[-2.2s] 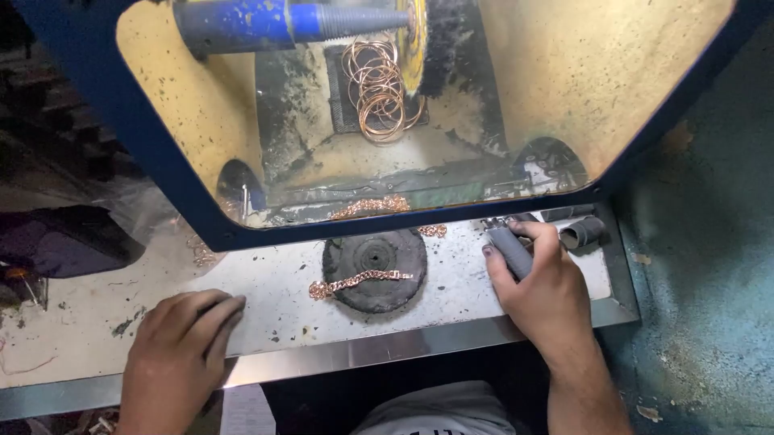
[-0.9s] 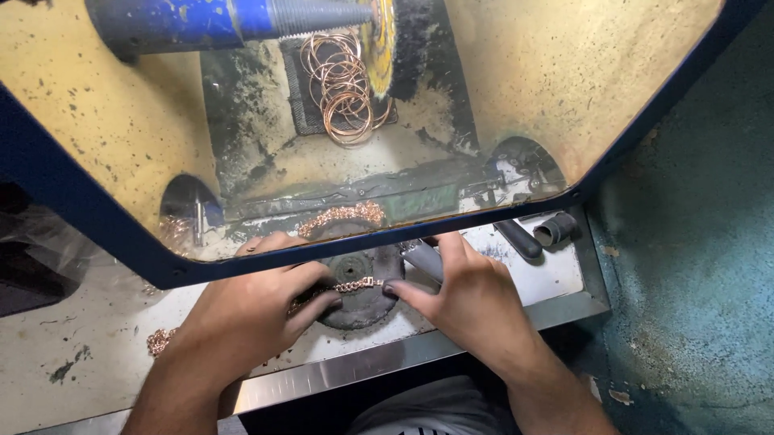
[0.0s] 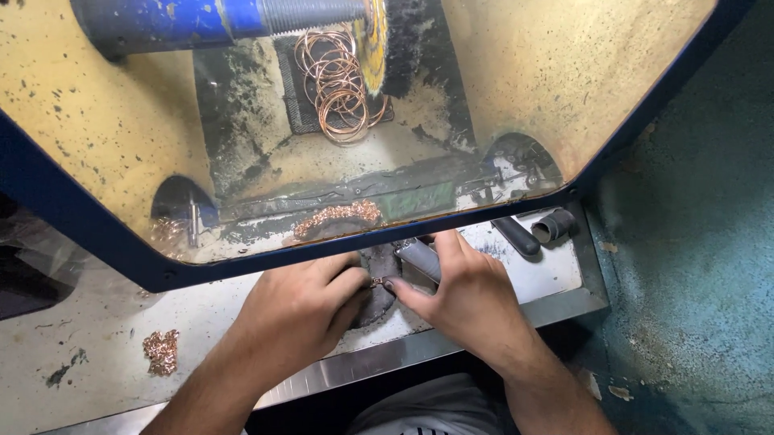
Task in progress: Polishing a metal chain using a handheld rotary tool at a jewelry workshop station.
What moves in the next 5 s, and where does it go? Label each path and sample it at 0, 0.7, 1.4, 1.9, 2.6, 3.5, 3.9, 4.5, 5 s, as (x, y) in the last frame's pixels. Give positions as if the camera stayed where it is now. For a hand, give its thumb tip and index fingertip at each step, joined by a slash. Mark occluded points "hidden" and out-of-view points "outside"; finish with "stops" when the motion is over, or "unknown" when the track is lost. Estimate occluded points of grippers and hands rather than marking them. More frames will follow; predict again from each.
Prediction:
grey handheld rotary tool: (421, 259) (421, 261) (444, 287) (432, 290) (432, 292) (440, 295) (433, 293) (471, 235) (440, 293)
left hand: (358, 292)/(355, 288) (361, 277)/(358, 287) (368, 284)/(366, 271) (366, 281)/(368, 276) stops
right hand: (394, 285)/(429, 242) (397, 284)/(430, 239) (427, 305)/(444, 269) (417, 307)/(428, 273) (419, 308)/(427, 278) (416, 308)/(437, 277) (413, 307)/(435, 285) (450, 239)/(488, 240) (418, 308)/(436, 277)

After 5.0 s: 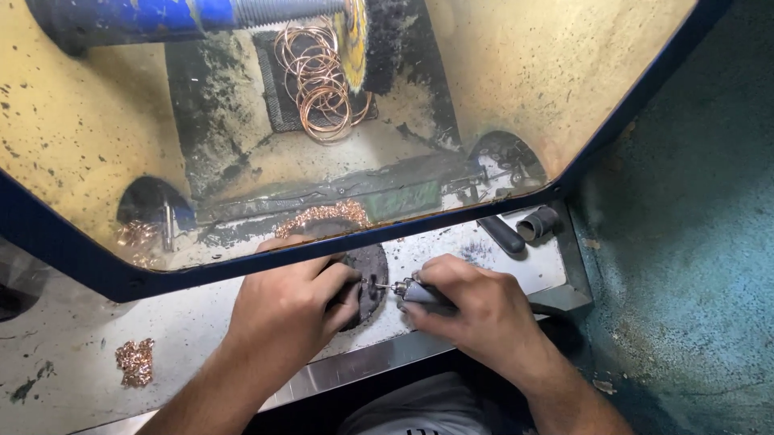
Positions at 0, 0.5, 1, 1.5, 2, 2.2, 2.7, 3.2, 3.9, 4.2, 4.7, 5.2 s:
grey handheld rotary tool: (426, 294) (425, 293) (429, 293) (429, 294) (425, 292) (424, 293) (462, 281) stops
rose-gold link chain: hidden hidden hidden hidden hidden hidden (350, 291) (319, 299) (311, 298) (316, 297) (271, 315) (156, 389)
left hand: (353, 283)/(347, 282) (351, 281)/(340, 284) (350, 286)/(345, 283) (358, 275)/(335, 291) (357, 283)/(346, 282) (356, 280)/(346, 282) (352, 298)/(355, 280) (306, 325)/(300, 295) (282, 342)/(273, 290) (285, 334)/(280, 298) (257, 339)/(247, 333) (215, 372)/(181, 370)
right hand: (404, 309)/(422, 278) (406, 308)/(423, 280) (411, 310)/(426, 277) (410, 309)/(427, 280) (409, 309)/(427, 282) (409, 309)/(428, 287) (438, 291)/(452, 264) (446, 289)/(462, 263) (439, 289)/(459, 260) (440, 291)/(456, 261) (441, 293)/(462, 264) (440, 289)/(464, 264)

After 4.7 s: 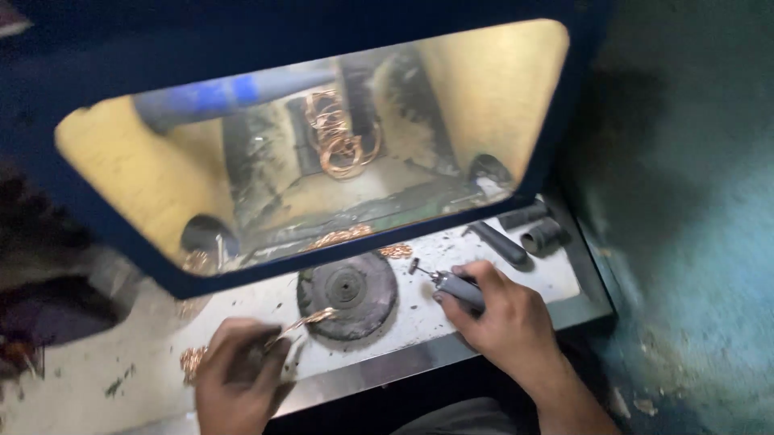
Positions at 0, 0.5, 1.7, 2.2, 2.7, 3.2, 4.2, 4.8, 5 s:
grey handheld rotary tool: (460, 290) (460, 287) (459, 290) (460, 292) (459, 293) (441, 310) (434, 281) (445, 292) (445, 298)
rose-gold link chain: (299, 324) (210, 386) (224, 374) stops
rose-gold link chain: hidden hidden hidden (273, 254) (265, 302) (286, 326) (353, 317) (356, 324) (362, 324)
left hand: (285, 341)/(277, 335) (255, 372)/(228, 367) (267, 281)/(260, 270) (272, 274)/(263, 260) (238, 325)/(238, 321) (263, 342)/(272, 344) (332, 338)/(347, 310) (358, 338)/(365, 318) (355, 337)/(365, 325)
right hand: (444, 302)/(462, 275) (442, 298)/(463, 274) (446, 303)/(462, 277) (445, 305)/(462, 278) (445, 306)/(461, 277) (406, 333)/(410, 279) (387, 301)/(400, 289) (401, 306)/(412, 292) (400, 313)/(409, 292)

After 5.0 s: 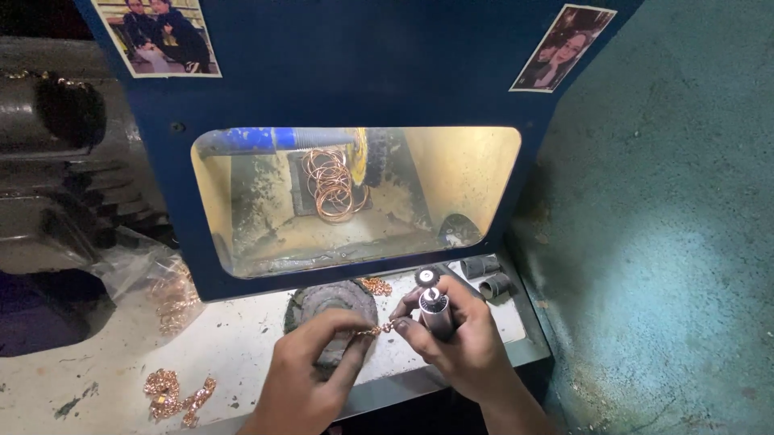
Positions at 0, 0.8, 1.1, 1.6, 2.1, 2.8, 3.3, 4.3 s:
grey handheld rotary tool: (437, 312) (432, 318) (432, 324) (436, 330) (432, 329) (432, 332) (430, 330) (434, 338)
left hand: (364, 341)/(374, 330) (378, 336)/(378, 315) (377, 338)/(379, 317) (381, 342)/(380, 321) (370, 350)/(373, 335) (385, 343)/(382, 325) (382, 343)/(371, 323) (375, 350)/(380, 330)
right hand: (401, 323)/(408, 307) (400, 325)/(407, 311) (400, 330)/(407, 317) (404, 335)/(411, 321) (402, 336)/(408, 324) (397, 339)/(406, 324) (397, 337)/(409, 323) (398, 343)/(410, 328)

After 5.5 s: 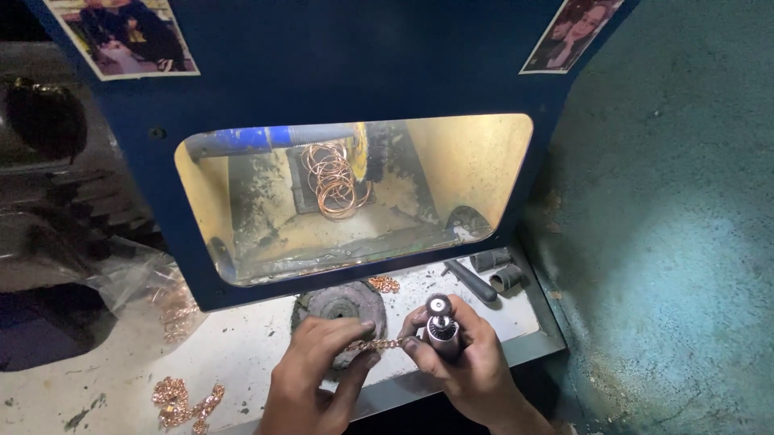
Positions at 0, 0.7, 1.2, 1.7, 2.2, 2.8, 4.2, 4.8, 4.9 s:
grey handheld rotary tool: (443, 336) (437, 330) (385, 332) (433, 314) (428, 292) (438, 295) (411, 330) stops
rose-gold link chain: (369, 346) (371, 347) (330, 341) (362, 324) hidden hidden hidden hidden hidden
left hand: (377, 357)/(370, 327) (377, 357)/(371, 338) (318, 373)/(315, 348) (367, 345)/(353, 341) (368, 289)/(370, 274) (372, 334)/(363, 317) (355, 339)/(356, 325) stops
right hand: (410, 342)/(419, 328) (402, 339)/(415, 322) (371, 336)/(377, 308) (416, 319)/(431, 293) (418, 299)/(434, 283) (423, 300)/(439, 284) (403, 346)/(404, 319) stops

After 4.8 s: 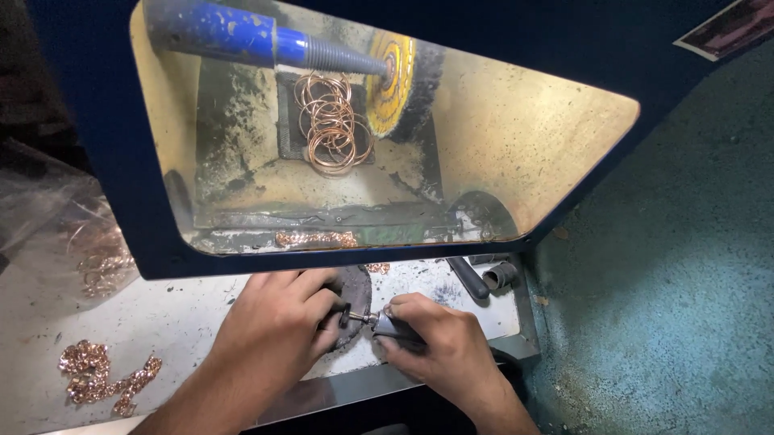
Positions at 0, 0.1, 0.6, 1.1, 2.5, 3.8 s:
grey handheld rotary tool: (397, 327) (398, 329) (436, 278) (410, 329) (407, 333) (398, 331)
left hand: (334, 322)/(336, 308) (334, 323)/(336, 308) (329, 323)/(341, 295) (334, 320)/(332, 309) (338, 313)/(321, 316) (335, 315)/(319, 317)
right hand: (380, 342)/(394, 313) (381, 342)/(394, 314) (420, 284)/(438, 277) (391, 341)/(404, 318) (392, 346)/(403, 320) (382, 342)/(397, 318)

